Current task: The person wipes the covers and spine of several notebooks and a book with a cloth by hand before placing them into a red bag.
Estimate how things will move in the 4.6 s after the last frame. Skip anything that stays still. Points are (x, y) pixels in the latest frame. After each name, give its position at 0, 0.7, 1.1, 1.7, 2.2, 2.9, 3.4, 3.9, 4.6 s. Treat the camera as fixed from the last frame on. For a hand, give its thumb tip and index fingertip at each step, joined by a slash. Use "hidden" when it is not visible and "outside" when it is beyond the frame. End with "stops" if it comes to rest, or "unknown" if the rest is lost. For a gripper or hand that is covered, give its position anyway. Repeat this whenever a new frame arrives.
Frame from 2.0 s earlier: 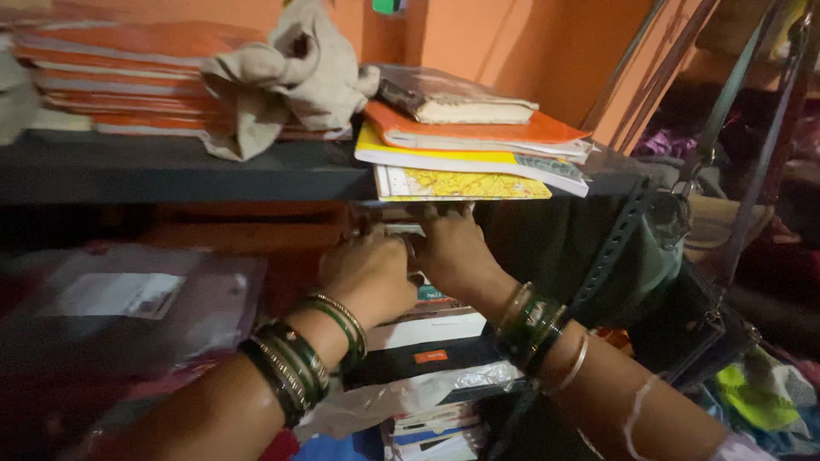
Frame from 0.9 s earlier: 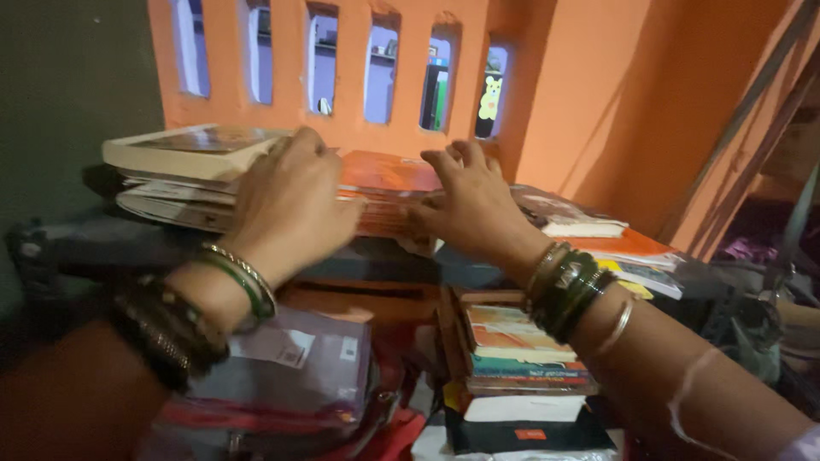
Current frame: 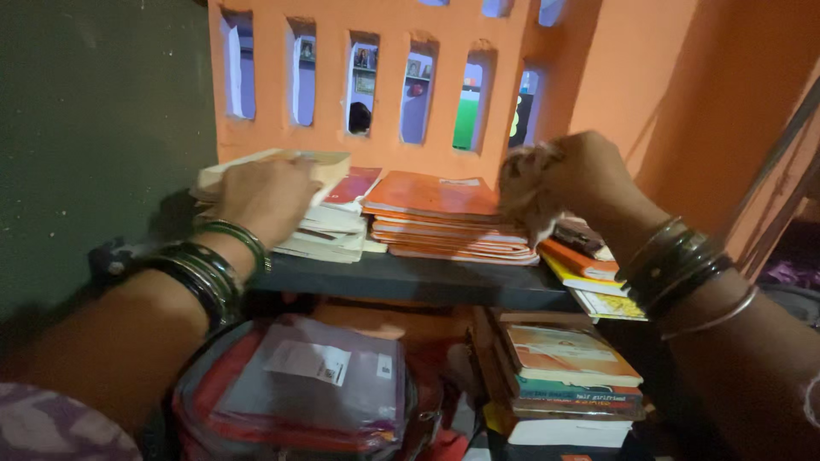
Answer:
beige cloth: (532, 192) (350, 157) (283, 158) (323, 154) (326, 157) (344, 170) (470, 109) (502, 158) (330, 130)
thick green paperback book: (279, 173) (337, 193) (341, 200) (339, 195) (341, 200) (324, 173) (360, 90) (390, 155) (412, 184)
left hand: (319, 186)/(301, 183) (300, 172)/(290, 183) (280, 174)/(275, 184) (272, 167)/(274, 170) (277, 167)/(272, 168) (278, 167)/(283, 173) (294, 121)/(309, 121) (321, 153)/(328, 157) (315, 163)/(322, 169)
right hand: (540, 197)/(543, 181) (339, 130)/(349, 118) (292, 177)/(283, 162) (323, 168)/(341, 169) (317, 192)/(329, 190) (350, 203)/(346, 154) (432, 54)/(439, 69) (493, 127)/(489, 140) (321, 165)/(326, 129)

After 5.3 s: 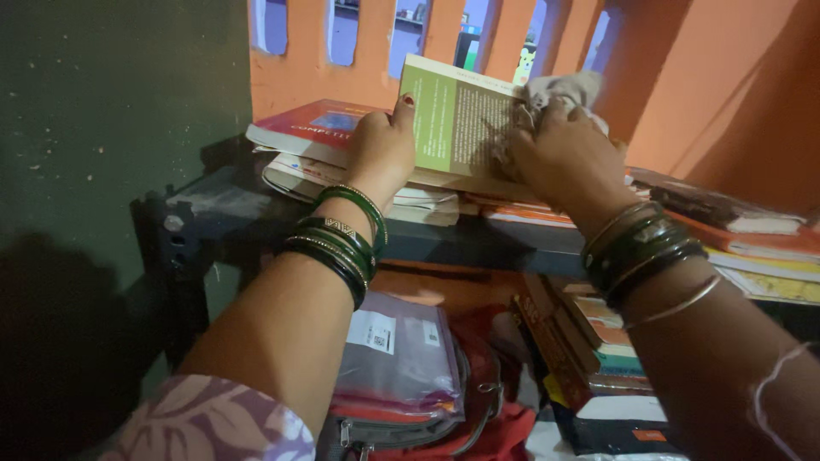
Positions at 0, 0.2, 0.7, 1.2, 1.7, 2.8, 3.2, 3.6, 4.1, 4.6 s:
beige cloth: (553, 109) (541, 106) (454, 79) (555, 107) (596, 174) (586, 200) stops
thick green paperback book: (487, 132) (490, 132) (500, 142) (488, 139) (491, 134) (551, 341) (613, 448) (642, 433) (686, 379) (666, 341)
left hand: (408, 96)/(403, 131) (407, 96)/(402, 128) (404, 101)/(399, 126) (410, 104)/(409, 133) (403, 91)/(403, 114) (429, 416)/(405, 320) outside/(500, 407) outside/(525, 397) (666, 420)/(634, 366) (654, 373)/(627, 330)
right hand: (515, 125)/(554, 102) (471, 136)/(529, 116) (446, 123)/(448, 82) (549, 141)/(553, 109) (606, 160)/(608, 161) (780, 283)/(610, 323) (794, 445)/(711, 392) outside/(736, 432) (778, 393)/(744, 376) (734, 348)/(721, 338)

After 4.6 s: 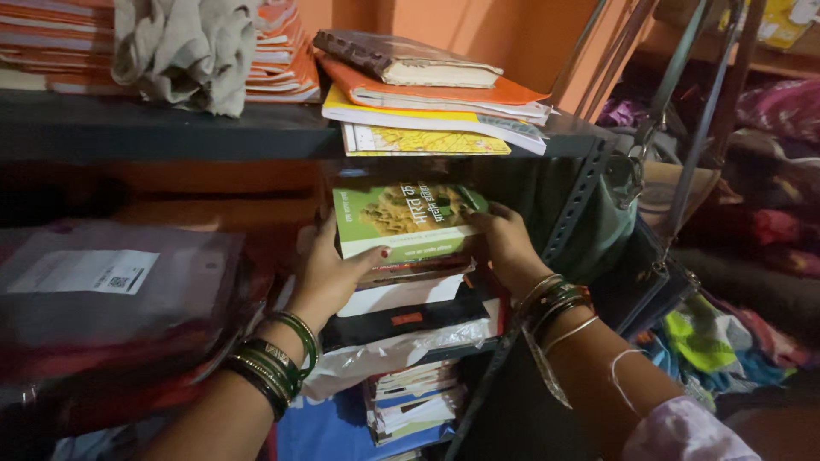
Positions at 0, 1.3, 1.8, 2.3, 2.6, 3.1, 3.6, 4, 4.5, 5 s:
thick green paperback book: (410, 218) (405, 211) (397, 207) (399, 206) (399, 210) (395, 212) (396, 217) (395, 215) (350, 215) (350, 215)
left hand: (384, 251)/(362, 212) (314, 218)/(291, 208) (353, 237)/(341, 216) (346, 232)/(342, 213) (347, 210)/(322, 200) (394, 222)/(376, 200) (395, 225)/(339, 194) (381, 245)/(336, 207) (301, 257)/(257, 239) outside
right hand: (474, 215)/(472, 208) (496, 187)/(472, 193) (451, 214)/(449, 213) (435, 230)/(443, 210) (448, 212)/(453, 194) (407, 223)/(408, 192) (412, 222)/(448, 189) (434, 235)/(431, 220) (302, 180)/(293, 148) outside

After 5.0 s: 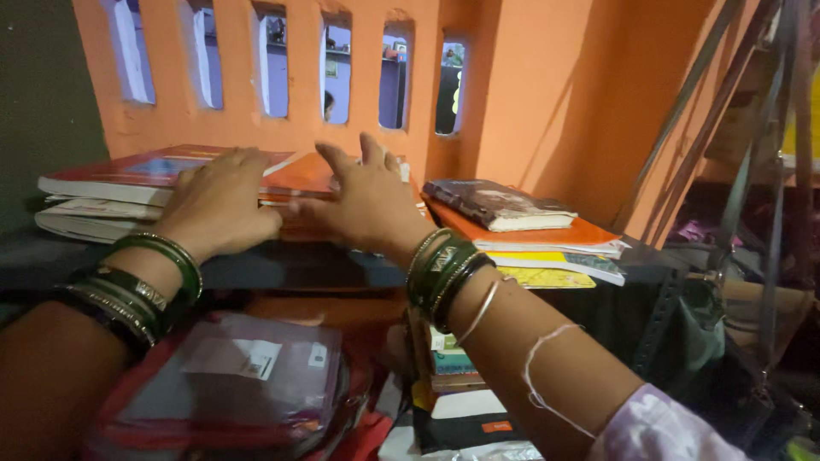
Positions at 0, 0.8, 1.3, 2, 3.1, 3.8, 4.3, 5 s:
beige cloth: (391, 173) (421, 184) (435, 180) (357, 166) (340, 173) (357, 187) (264, 199) (395, 96)
orange notebook: (314, 175) (314, 175) (314, 175) (319, 195) (327, 203) (329, 198) (341, 197) (323, 124)
left hand: (264, 207)/(266, 160) (297, 218)/(292, 193) (306, 205)/(313, 198) (283, 183)/(287, 186) (272, 202)/(289, 205) (265, 203)/(283, 204) (272, 203)/(287, 201) (218, 164)/(269, 192)
right hand: (298, 203)/(322, 136) (438, 183)/(436, 161) (468, 188)/(462, 165) (382, 149)/(361, 130) (345, 180)/(341, 179) (367, 198)/(367, 199) (302, 267)/(268, 203) (411, 93)/(400, 68)

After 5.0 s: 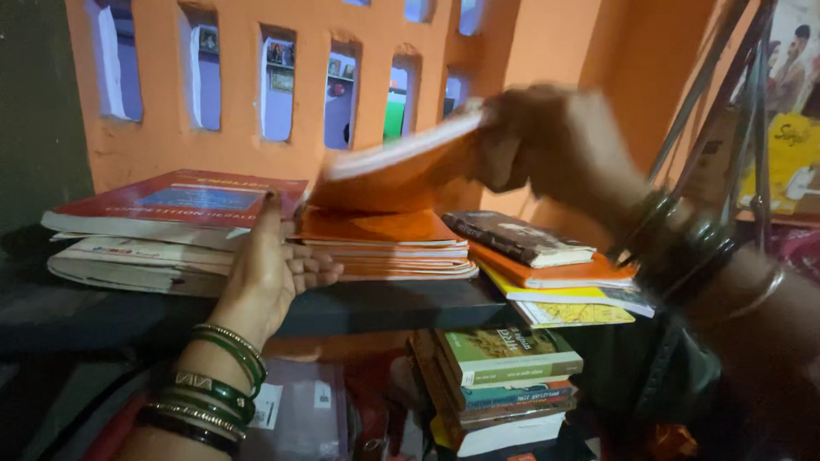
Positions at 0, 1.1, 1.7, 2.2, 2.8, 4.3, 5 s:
beige cloth: (500, 151) (429, 134) (319, 186) (405, 206) (371, 238) (545, 237) (538, 242)
orange notebook: (397, 166) (388, 223) (400, 239) (387, 253) (393, 241) (391, 242) (387, 271)
left hand: (270, 200)/(312, 228) (345, 261)/(347, 227) (336, 270)/(337, 254) (341, 267)/(339, 250) (336, 264)/(338, 252) (344, 257)/(347, 239) (335, 306)/(334, 285)
right hand: (493, 144)/(485, 119) (416, 182)/(418, 135) (315, 209)/(308, 194) (409, 215)/(407, 210) (352, 295)/(359, 239) (504, 253)/(519, 229) (488, 293)/(456, 278)

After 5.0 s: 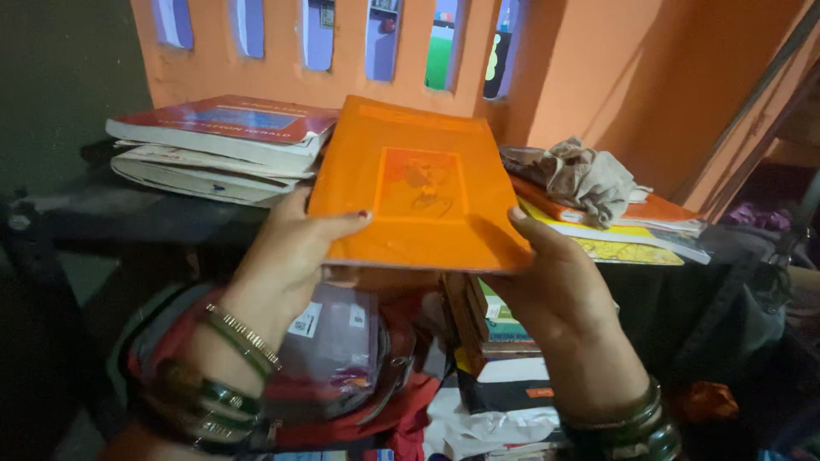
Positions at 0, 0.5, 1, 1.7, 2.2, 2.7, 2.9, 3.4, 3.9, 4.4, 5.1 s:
orange notebook: (416, 186) (389, 277) (328, 234) (344, 422) (325, 403) (282, 316) (278, 320) (287, 328) (280, 323) (275, 317) (271, 322)
left hand: (363, 216)/(364, 198) (318, 299)/(325, 272) (297, 307)/(268, 268) (251, 447)/(262, 422) (259, 434)/(264, 394) (228, 327)/(234, 303) (226, 323)/(236, 310) (243, 345)/(240, 330) (248, 333)/(240, 318) (255, 368)/(244, 320) (257, 368)/(265, 308)
right hand: (519, 211)/(488, 198) (467, 305)/(459, 278) (434, 320)/(432, 283) (428, 342)/(432, 318) (412, 380)/(384, 371) (344, 333)/(343, 311) (333, 331)/(338, 316) (341, 341)/(348, 322) (313, 357)/(321, 323) (279, 378)/(285, 336) (285, 346)/(286, 302)

